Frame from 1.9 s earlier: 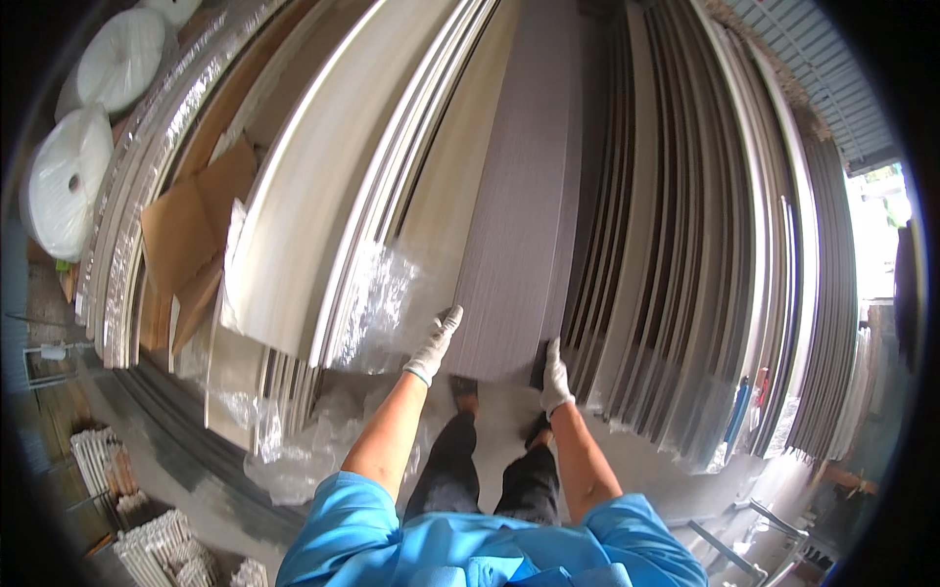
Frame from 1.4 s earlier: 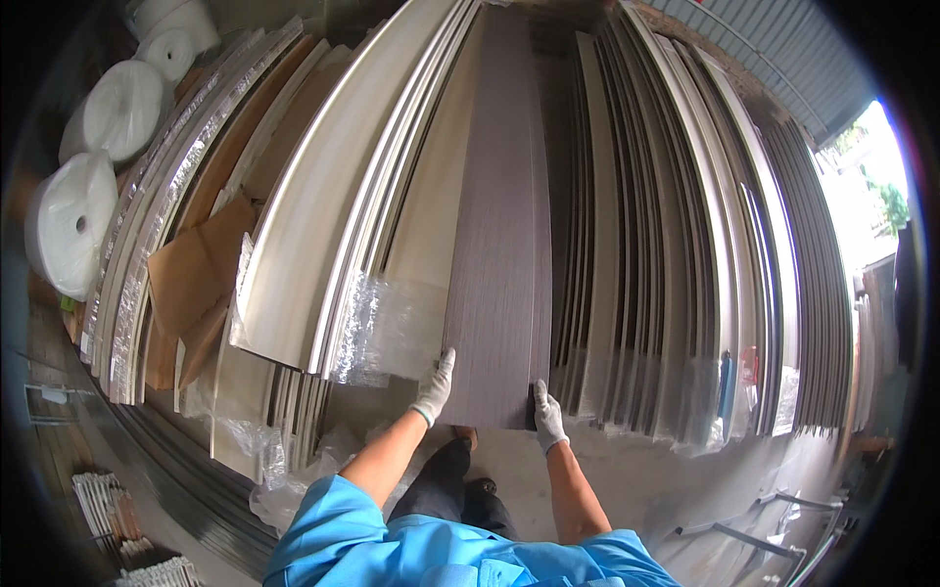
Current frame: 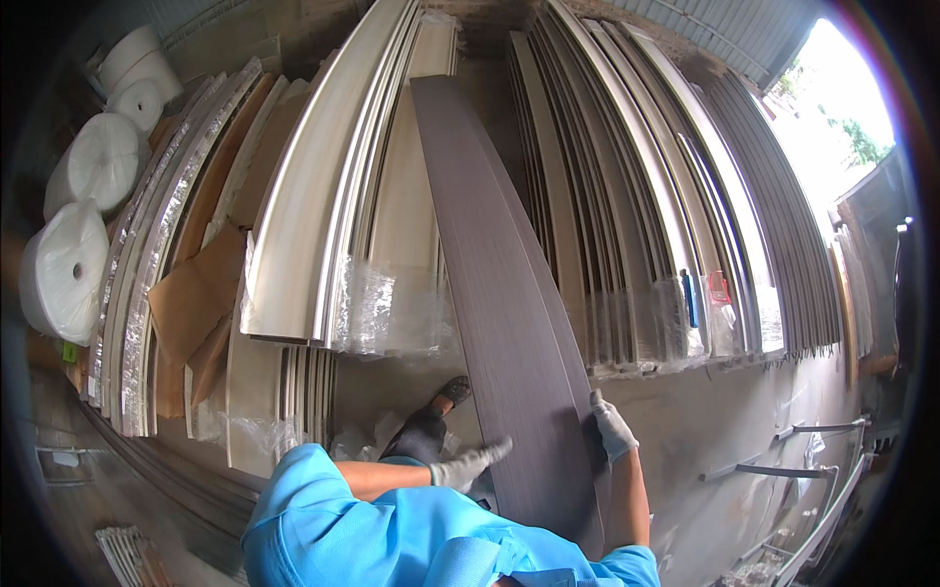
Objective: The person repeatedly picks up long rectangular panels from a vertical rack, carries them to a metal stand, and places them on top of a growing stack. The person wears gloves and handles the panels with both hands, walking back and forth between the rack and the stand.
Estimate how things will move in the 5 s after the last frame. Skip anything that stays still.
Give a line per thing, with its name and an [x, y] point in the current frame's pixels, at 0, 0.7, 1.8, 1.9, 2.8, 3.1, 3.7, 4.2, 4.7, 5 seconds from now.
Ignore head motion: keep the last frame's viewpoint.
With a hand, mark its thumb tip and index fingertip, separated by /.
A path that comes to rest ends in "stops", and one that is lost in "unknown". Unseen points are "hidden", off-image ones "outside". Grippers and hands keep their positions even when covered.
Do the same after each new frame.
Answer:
long dark grey-brown panel: [499, 286] [467, 433] [628, 416] [655, 410] [764, 479] [783, 490] [803, 508] [803, 503] [810, 487] [809, 482]
left hand: [508, 433]/[501, 423] [443, 314]/[451, 300] [700, 389]/[700, 414] [721, 391]/[716, 412] [813, 456]/[806, 465] [826, 454]/[823, 459] [842, 463]/[838, 467] [844, 464]/[842, 467] [850, 453]/[847, 456] [849, 451]/[847, 453]
right hand: [596, 407]/[579, 421] outside/[551, 586] outside outside [743, 557]/[734, 570] [788, 527]/[779, 540] [825, 513]/[819, 522] [826, 509]/[820, 518] [831, 497]/[824, 505] [834, 493]/[827, 501]

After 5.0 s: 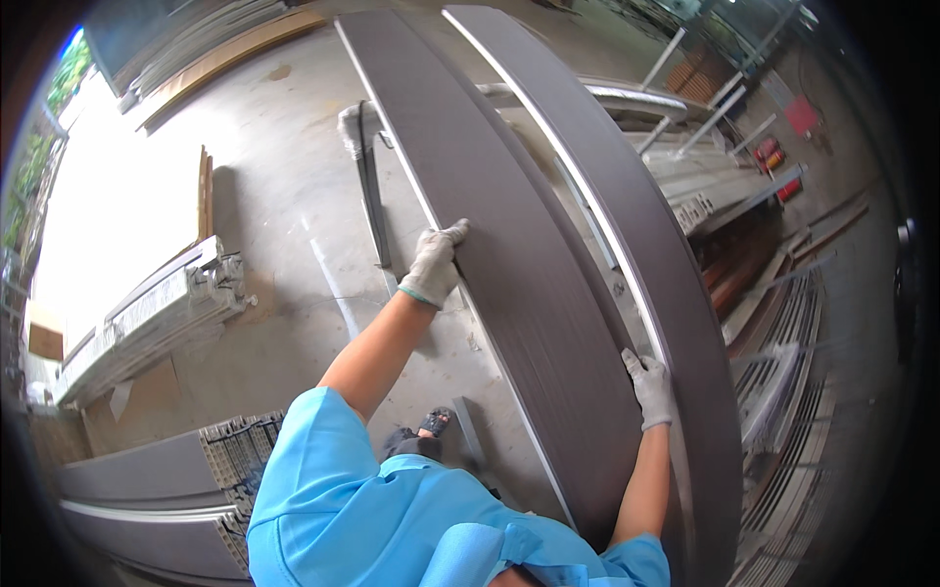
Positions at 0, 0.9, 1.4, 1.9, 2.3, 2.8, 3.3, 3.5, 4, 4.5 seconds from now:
long dark grey-brown panel: [519, 264] [649, 484] [649, 484] hidden hidden hidden hidden hidden hidden hidden
left hand: [463, 221]/[470, 227] [642, 572]/[659, 569] outside outside outside outside outside outside outside outside
right hand: [624, 350]/[633, 369] outside outside outside outside outside outside outside outside outside

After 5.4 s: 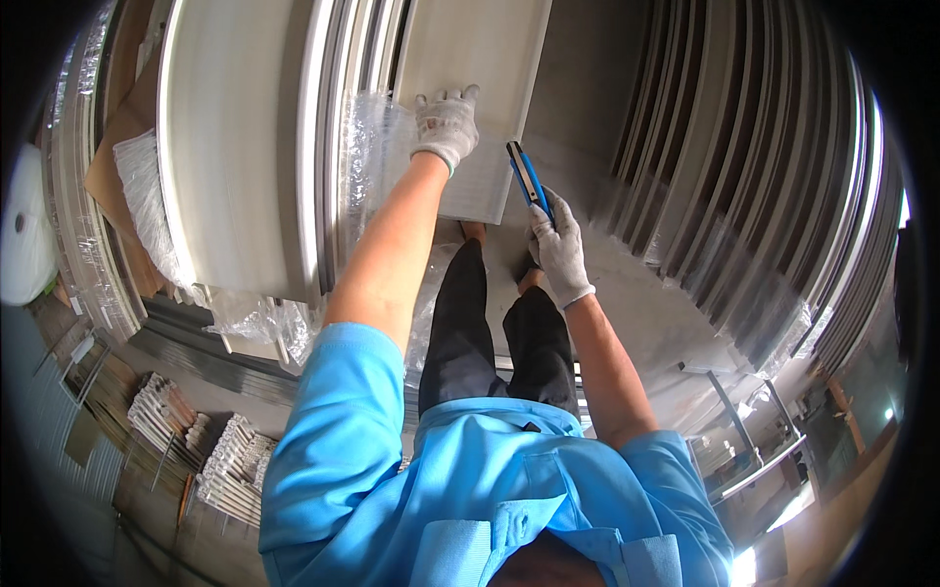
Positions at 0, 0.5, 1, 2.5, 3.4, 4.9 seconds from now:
long panel with beige and dark faces: [479, 32] [479, 32] [479, 32] [479, 32] [479, 32] [504, 61]
blue utility knife: [529, 182] [500, 167] [482, 219] [570, 250] [784, 309] hidden
clear plastic wrap: [408, 154] [400, 151] [404, 153] [392, 187] stops
left hand: [469, 129]/[471, 101] [454, 157]/[446, 154] [449, 170]/[441, 164] [418, 305]/[412, 297] [483, 263]/[473, 259] [425, 204]/[439, 198]
right hand: [533, 213]/[540, 194] [498, 194]/[514, 170] [481, 253]/[497, 220] [575, 273]/[570, 279] [774, 324]/[789, 318] [522, 275]/[527, 272]

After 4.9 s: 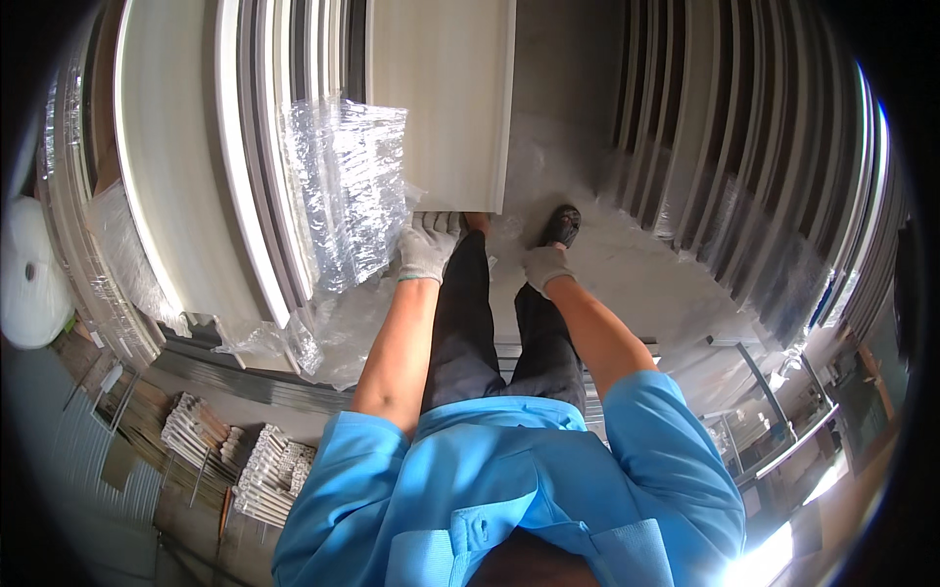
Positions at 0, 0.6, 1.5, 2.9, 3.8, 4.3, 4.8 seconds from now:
long panel with beige and dark faces: [441, 37] [487, 36] [566, 20] [647, 186] [605, 168] [628, 98] [675, 487]
left hand: [409, 201]/[425, 193] [453, 198]/[476, 194] [438, 223]/[429, 220] [488, 309]/[477, 308] [453, 79]/[427, 86] [444, 25]/[451, 35] [523, 172]/[544, 163]
right hand: [525, 263]/[530, 258] [530, 155]/[533, 158] [534, 210]/[532, 215] [554, 307]/[555, 297] [548, 308]/[542, 309] [539, 311]/[557, 301] [543, 460]/[558, 460]

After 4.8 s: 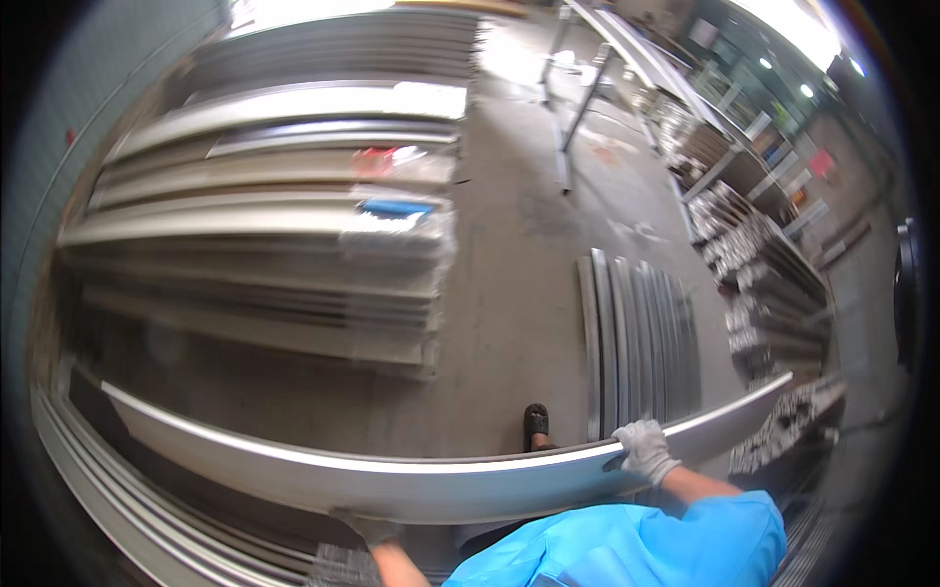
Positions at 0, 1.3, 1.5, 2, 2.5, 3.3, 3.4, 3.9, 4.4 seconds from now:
long panel with beige and dark faces: [441, 487] [510, 202] [555, 164] [630, 116] [635, 71] [627, 37] [627, 36] [620, 31] [612, 33]
left hand: [348, 501]/[351, 480] [565, 218]/[587, 217] [578, 166]/[598, 174] [618, 94]/[631, 107] [613, 50]/[625, 59] [608, 24]/[617, 31] [607, 24]/[615, 30] [604, 23]/[607, 25] [599, 25]/[601, 31]
right hand: [617, 458]/[617, 443] [618, 300]/[599, 329] [643, 271]/[629, 306] [697, 206]/[699, 237] [697, 117]/[710, 139] [664, 62]/[674, 78] [661, 58]/[670, 73] [645, 45]/[652, 57] [635, 44]/[641, 55]

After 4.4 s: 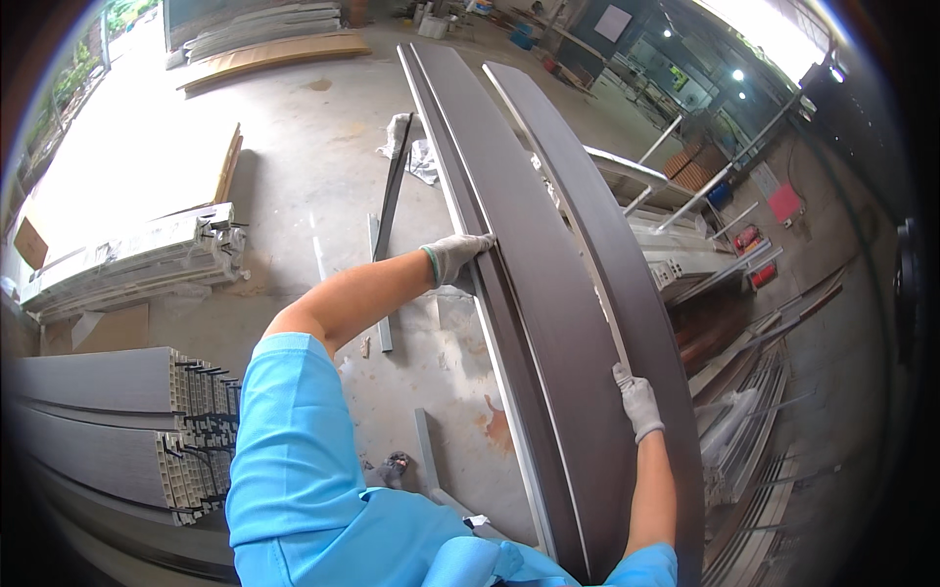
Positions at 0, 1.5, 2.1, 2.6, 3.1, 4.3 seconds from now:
long panel with beige and dark faces: [540, 279] [573, 543] outside hidden hidden hidden
left hand: [495, 238]/[501, 255] [427, 397]/[412, 401] outside outside outside unknown
right hand: [618, 362]/[624, 392] outside outside outside outside unknown

